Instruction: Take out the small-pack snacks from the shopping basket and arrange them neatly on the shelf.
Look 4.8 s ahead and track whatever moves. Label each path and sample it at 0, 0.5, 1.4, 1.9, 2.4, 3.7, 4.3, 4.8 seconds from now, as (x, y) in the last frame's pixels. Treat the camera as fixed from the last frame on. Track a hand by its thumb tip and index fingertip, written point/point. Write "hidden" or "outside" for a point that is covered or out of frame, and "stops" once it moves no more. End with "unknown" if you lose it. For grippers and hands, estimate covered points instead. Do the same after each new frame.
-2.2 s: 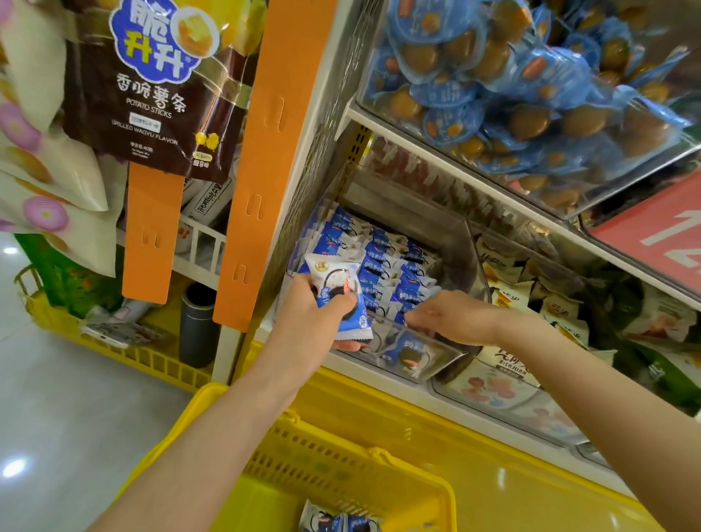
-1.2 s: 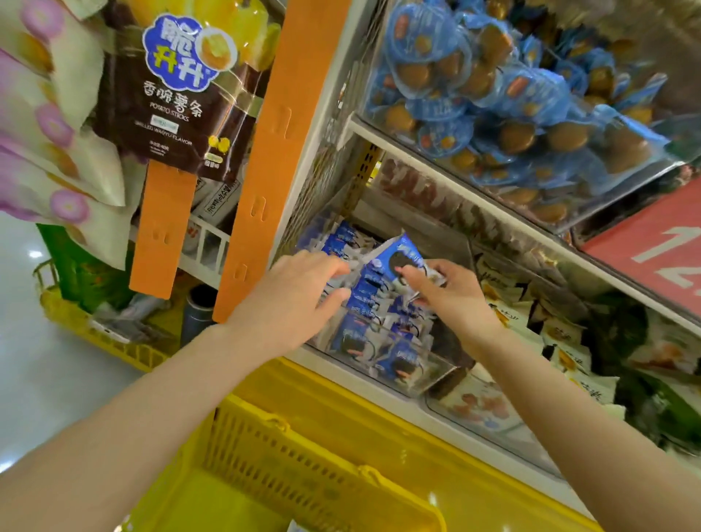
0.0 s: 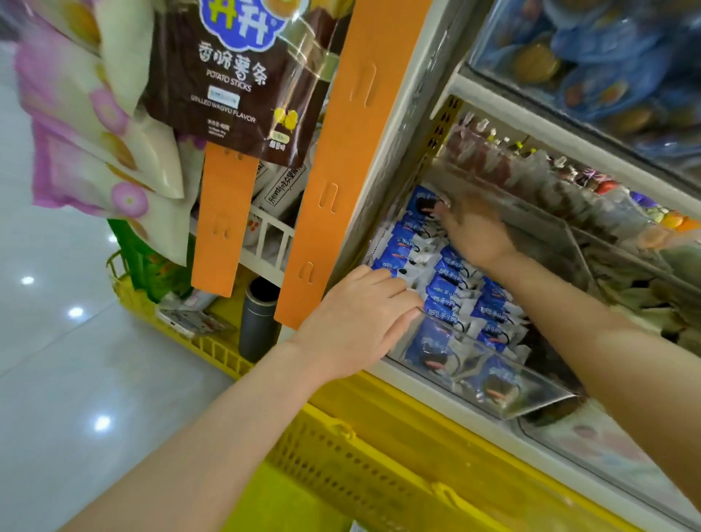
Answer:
blue and white cookie packet: hidden hidden outside (336, 514) outside outside (425, 492) (412, 303)
blue and white cookie packet: hidden hidden hidden hidden outside outside (487, 462) (480, 220)
left hand: (414, 306)/(414, 309) (409, 387)/(420, 358) (201, 454)/(196, 457) (270, 490)/(285, 492) outside outside (437, 451)/(417, 401) (422, 289)/(413, 278)
right hand: (436, 203)/(441, 208) (482, 421)/(470, 368) outside (335, 519)/(344, 495) outside outside (475, 479)/(441, 430) (482, 216)/(496, 214)

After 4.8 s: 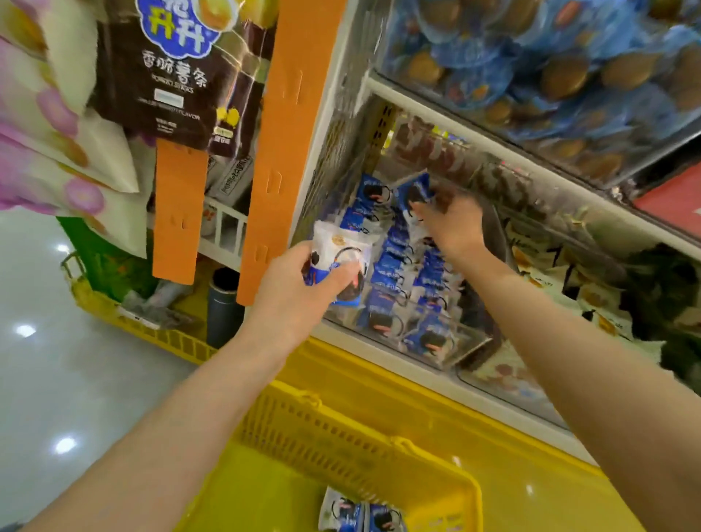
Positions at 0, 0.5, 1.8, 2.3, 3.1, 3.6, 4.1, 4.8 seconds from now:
blue and white cookie packet: (340, 263) (345, 245) (395, 276) (409, 210) (402, 209) (413, 208) stops
left hand: (355, 256)/(348, 248) (353, 228)/(346, 220) (392, 257)/(384, 237) (365, 268)/(366, 280) (360, 271)/(362, 277) (348, 319)/(370, 295) outside/(323, 528) outside
right hand: (416, 197)/(430, 195) (415, 206)/(415, 193) (386, 283)/(388, 255) (396, 198)/(411, 192) (382, 198)/(390, 189) (441, 364)/(442, 324) outside/(367, 529) outside

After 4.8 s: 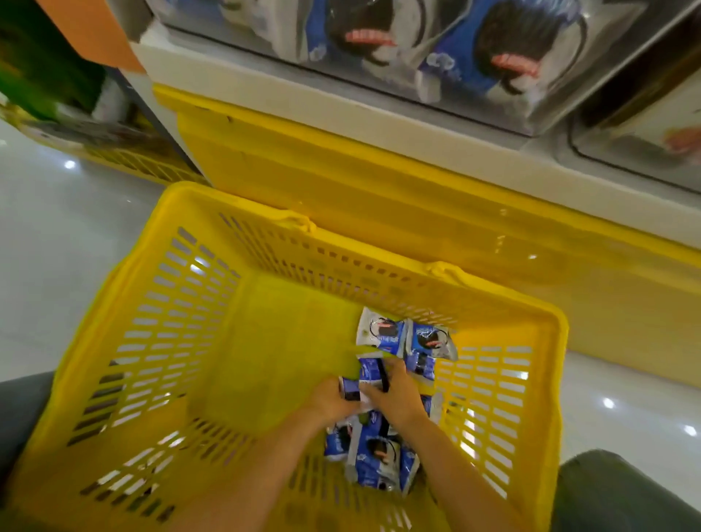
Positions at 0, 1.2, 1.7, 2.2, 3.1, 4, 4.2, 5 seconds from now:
blue and white cookie packet: (373, 375) (355, 368) (338, 345) hidden outside hidden hidden hidden
blue and white cookie packet: (350, 389) (277, 371) hidden hidden hidden hidden hidden hidden
left hand: (368, 403)/(363, 399) (297, 312)/(301, 307) (250, 206)/(265, 153) unknown
right hand: (360, 382)/(381, 360) (337, 363)/(356, 330) (334, 365)/(336, 278) unknown

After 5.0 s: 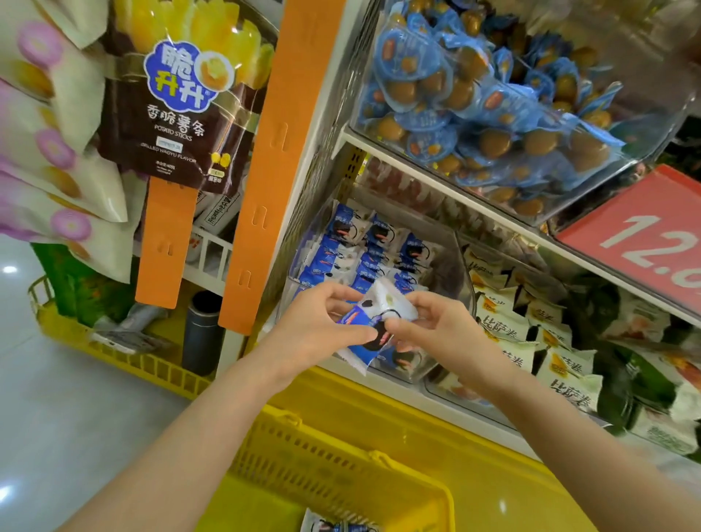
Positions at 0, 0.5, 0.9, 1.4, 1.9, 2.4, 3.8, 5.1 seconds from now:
blue and white cookie packet: (375, 321) (395, 281) (409, 253) (411, 249) (387, 265) (405, 252) (416, 254) (416, 254)
left hand: (380, 325)/(368, 291) (379, 284)/(375, 266) (346, 291)/(338, 305) (340, 294)/(340, 304) (347, 293)/(344, 307) (346, 294)/(345, 307) (345, 400)/(342, 391) outside
right hand: (381, 320)/(380, 308) (394, 282)/(391, 285) (405, 243)/(418, 248) (408, 243)/(416, 238) (383, 269)/(395, 250) (401, 258)/(407, 235) (395, 454)/(392, 442) outside

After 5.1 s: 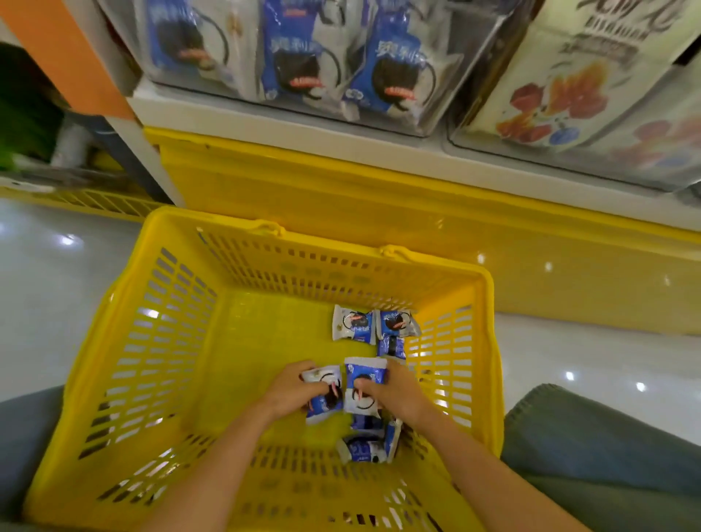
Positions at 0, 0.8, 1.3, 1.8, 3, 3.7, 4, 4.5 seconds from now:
blue and white cookie packet: (364, 385) (354, 270) outside outside outside stops
blue and white cookie packet: (323, 393) (296, 303) (59, 51) outside outside outside outside outside
left hand: (324, 388)/(324, 380) (318, 294)/(307, 264) (72, 31)/(72, 1) outside outside outside outside outside
right hand: (354, 379)/(362, 374) (354, 281)/(352, 264) outside outside outside outside outside outside

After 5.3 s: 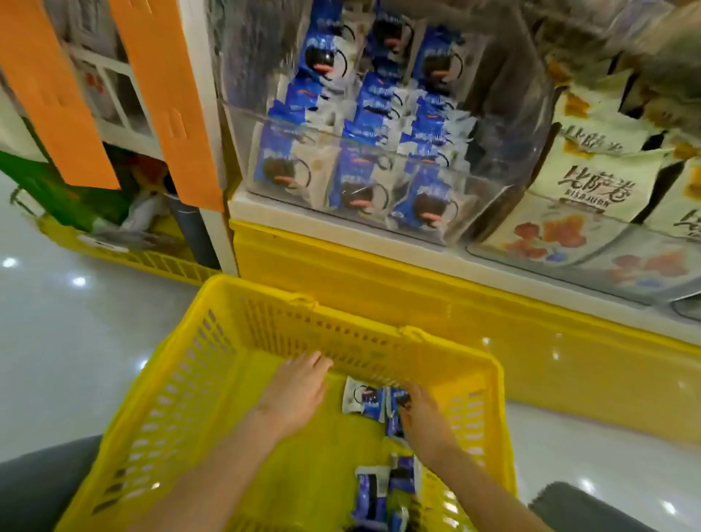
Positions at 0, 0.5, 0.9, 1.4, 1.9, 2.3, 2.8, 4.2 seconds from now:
blue and white cookie packet: (399, 401) (388, 413) (376, 439) (367, 402) (414, 302) (379, 37) (325, 68) outside
blue and white cookie packet: (365, 399) (360, 396) (348, 409) (316, 418) (313, 390) (190, 232) (164, 176) (227, 43)
blue and white cookie packet: (394, 427) (394, 427) (375, 450) (348, 423) (336, 364) (186, 169) (134, 98) (400, 21)
left hand: (329, 371)/(337, 353) (353, 394)/(343, 378) (348, 404)/(336, 398) (322, 402)/(321, 393) (335, 351)/(343, 329) (217, 168)/(235, 156) (180, 106)/(192, 102) (265, 53)/(213, 6)
right hand: (404, 401)/(399, 378) (385, 413)/(399, 394) (365, 451)/(381, 424) (350, 406)/(354, 399) (402, 287)/(401, 288) (373, 11)/outside (317, 61)/(327, 32) (403, 36)/(417, 36)

